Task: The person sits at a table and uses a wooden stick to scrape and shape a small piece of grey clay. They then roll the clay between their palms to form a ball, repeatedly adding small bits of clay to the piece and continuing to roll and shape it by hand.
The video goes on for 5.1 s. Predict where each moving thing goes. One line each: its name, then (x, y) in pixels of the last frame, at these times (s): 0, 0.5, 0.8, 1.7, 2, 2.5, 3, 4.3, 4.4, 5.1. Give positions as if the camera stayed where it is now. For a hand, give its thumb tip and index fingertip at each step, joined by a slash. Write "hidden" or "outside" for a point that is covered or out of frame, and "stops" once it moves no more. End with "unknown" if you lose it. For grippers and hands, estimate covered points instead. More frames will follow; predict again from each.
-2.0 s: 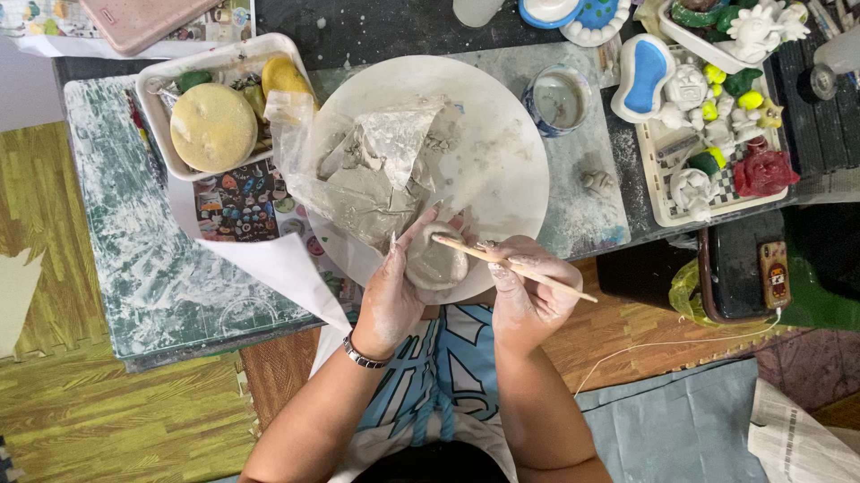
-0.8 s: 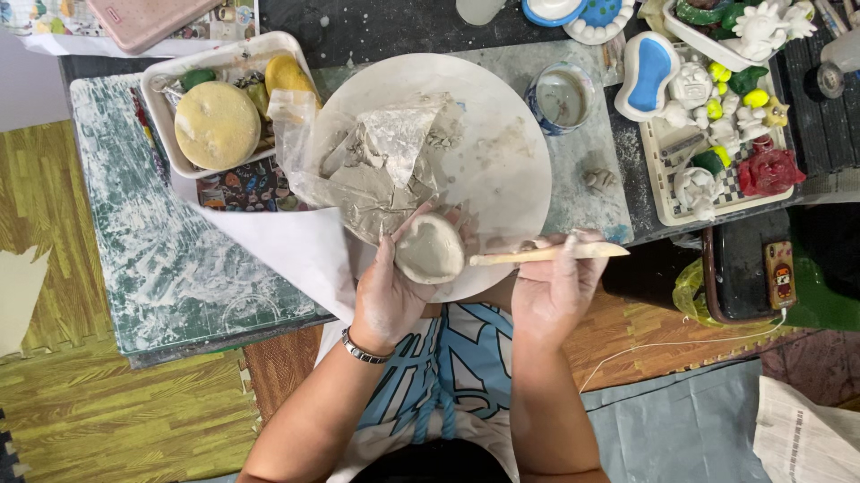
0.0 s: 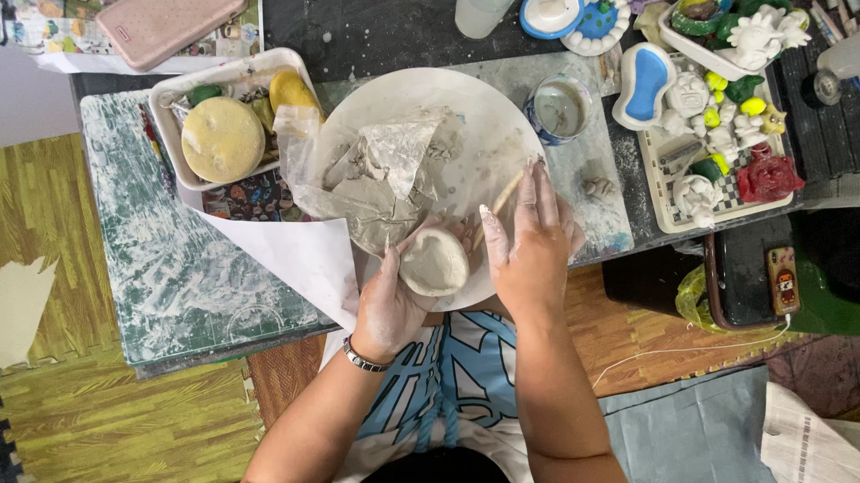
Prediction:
small heart-shaped grey clay dish: (434, 262) (440, 268) (437, 267) (437, 261) (437, 261) (441, 258) (437, 258) (461, 283) (463, 283) (539, 232)
left hand: (386, 244)/(434, 222) (397, 253)/(438, 239) (396, 252)/(433, 237) (387, 251)/(434, 236) (387, 250)/(433, 232) (392, 250)/(436, 228) (388, 252)/(435, 226) (434, 254)/(464, 245) (434, 254)/(465, 241) (443, 281)/(446, 239)
right hand: (484, 216)/(532, 164) (414, 311)/(448, 216) (413, 307)/(444, 213) (425, 313)/(455, 211) (437, 307)/(460, 214) (424, 309)/(464, 222) (428, 322)/(461, 216) (443, 331)/(453, 234) (442, 315)/(459, 235) (500, 240)/(560, 194)

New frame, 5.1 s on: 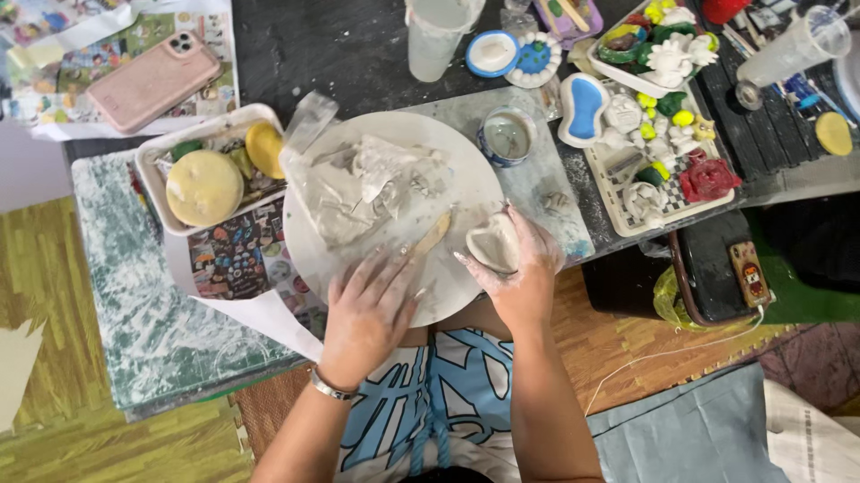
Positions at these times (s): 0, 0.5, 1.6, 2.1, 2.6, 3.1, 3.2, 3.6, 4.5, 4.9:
small heart-shaped grey clay dish: (494, 244) (407, 289) (419, 269) (422, 260) (422, 260) (422, 260) (422, 260) (422, 260) (431, 274) (439, 265)
grey clay block in clear plastic wrap: (360, 184) (360, 184) (360, 184) (360, 184) (360, 184) (347, 166) (348, 167) (372, 170) stops
left hand: (414, 301)/(412, 260) (154, 363)/(182, 319) (34, 392)/(79, 334) (50, 374)/(95, 335) (54, 357)/(100, 322) (71, 348)/(116, 317) (67, 347)/(113, 319) (71, 354)/(119, 325) (94, 341)/(133, 310) (351, 328)/(348, 280)
right hand: (463, 257)/(510, 209) (393, 312)/(403, 246) (405, 294)/(443, 233) (439, 262)/(458, 218) (359, 174)/(375, 122) (349, 184)/(356, 133) (350, 183)/(356, 130) (395, 216)/(396, 169) (408, 288)/(456, 231) (417, 302)/(476, 233)

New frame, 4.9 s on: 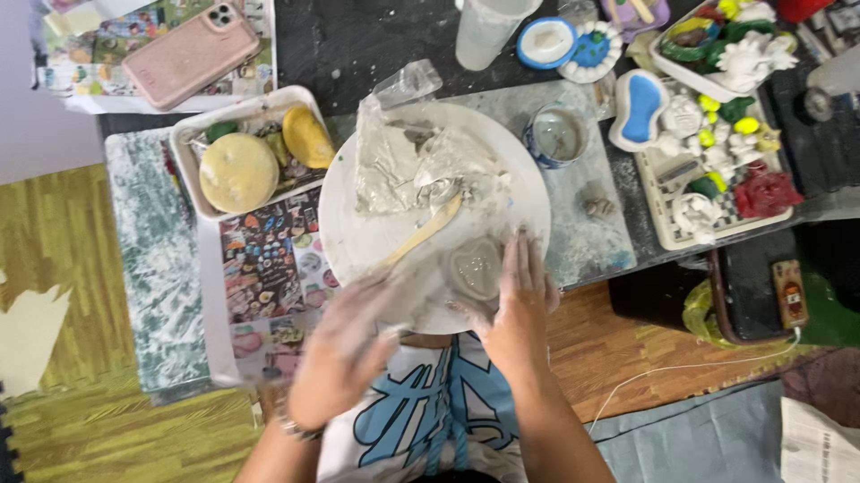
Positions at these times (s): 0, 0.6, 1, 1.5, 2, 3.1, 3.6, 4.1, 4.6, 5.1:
wooden sculpting stick: (423, 233) (423, 233) (423, 233) (423, 233) (423, 233) hidden hidden (504, 184) (520, 193) (518, 200)
grey clay block in clear plastic wrap: (414, 161) (414, 161) (414, 161) (414, 161) (414, 161) (414, 161) (409, 172) (404, 171) (429, 152) (409, 179)
left hand: (387, 332)/(385, 281) (462, 290)/(452, 232) (462, 290)/(453, 232) (462, 288)/(452, 233) (467, 285)/(455, 231) (398, 184)/(357, 149) (388, 189)/(343, 157) (400, 192)/(329, 149) (456, 182)/(388, 85) (421, 217)/(366, 80)
right hand: (450, 304)/(517, 235) (466, 309)/(508, 247) (468, 305)/(508, 242) (481, 297)/(520, 241) (480, 299)/(516, 243) (415, 275)/(388, 254) (422, 263)/(397, 241) (501, 185)/(491, 170) (528, 195)/(526, 184) (530, 207)/(524, 204)

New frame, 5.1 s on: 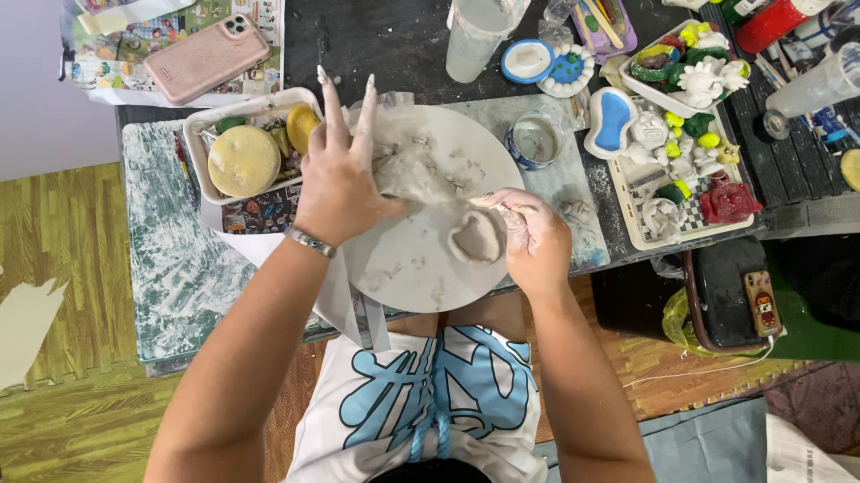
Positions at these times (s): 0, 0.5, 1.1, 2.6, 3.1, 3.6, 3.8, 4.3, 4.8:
wooden sculpting stick: (500, 203) (498, 198) (502, 201) (392, 137) (350, 179) (412, 123) (410, 129) (374, 200) (407, 120)
grey clay block in clear plastic wrap: (400, 172) (385, 214) (380, 206) (359, 191) stops
left hand: (410, 212)/(369, 83) (370, 252)/(407, 134) (385, 174)/(339, 110) (393, 206)/(349, 121) (386, 196)/(362, 115) (395, 207)/(350, 121) (395, 207)/(348, 124) (381, 205)/(348, 117) (393, 206)/(345, 121)
right hand: (507, 205)/(503, 203) (506, 196)/(500, 194) (512, 197)/(505, 195) (391, 129)/(389, 137) (360, 167)/(334, 164) (422, 95)/(417, 115) (412, 113)/(410, 136) (377, 200)/(360, 198) (417, 91)/(410, 111)

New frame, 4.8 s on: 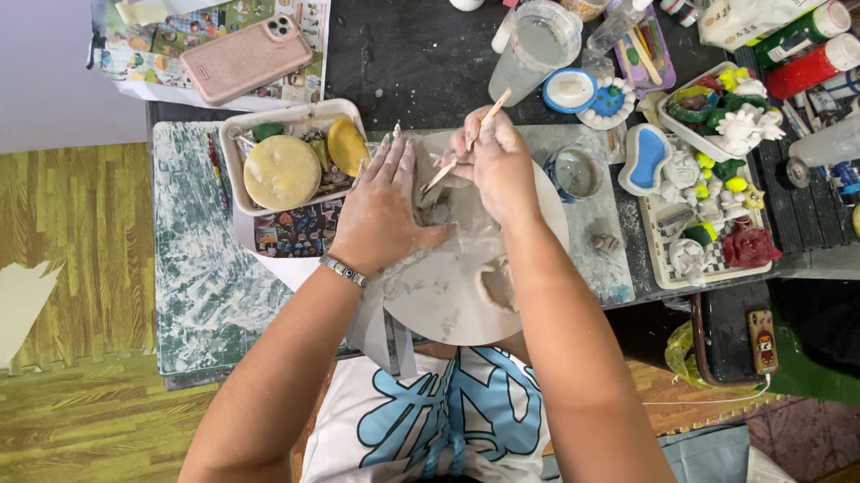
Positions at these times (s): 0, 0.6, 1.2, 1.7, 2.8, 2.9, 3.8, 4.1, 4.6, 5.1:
wooden sculpting stick: (465, 144) (450, 177) (442, 140) (454, 148) hidden hidden (460, 190) (451, 195) (448, 201) (446, 207)
right hand: (483, 117)/(473, 137) (452, 189)/(439, 192) (450, 117)/(441, 133) (468, 141)/(490, 51) (441, 214)/(444, 192) (453, 194)/(458, 184) (467, 195)/(468, 189) (466, 205)/(467, 198) (431, 205)/(438, 198) (467, 223)/(467, 212)

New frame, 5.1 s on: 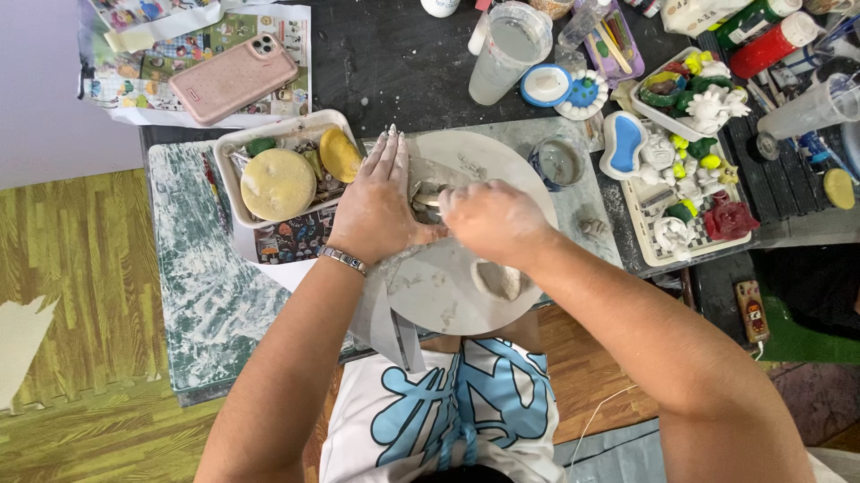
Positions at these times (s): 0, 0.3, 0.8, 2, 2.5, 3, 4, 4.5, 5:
wooden sculpting stick: (443, 203) (459, 178) (434, 187) hidden (443, 197) (451, 202) (515, 164) (501, 164) (506, 194)
grey clay block in clear plastic wrap: (421, 212) (421, 212) (421, 212) (421, 212) (421, 212) (421, 212) (443, 188) (450, 192) (458, 195)
left hand: (446, 236)/(394, 140) (455, 238)/(398, 134) (451, 236)/(402, 136) (437, 230)/(415, 138) (447, 235)/(399, 137) (448, 235)/(400, 130) (443, 228)/(450, 181) (447, 207)/(443, 201) (447, 211)/(448, 191)
right hand: (465, 216)/(464, 207) (474, 177)/(473, 165) (462, 187)/(463, 184) (429, 212)/(430, 195) (470, 202)/(466, 202) (467, 200)/(472, 204) (539, 175)/(534, 169) (506, 208)/(519, 162) (514, 217)/(519, 175)

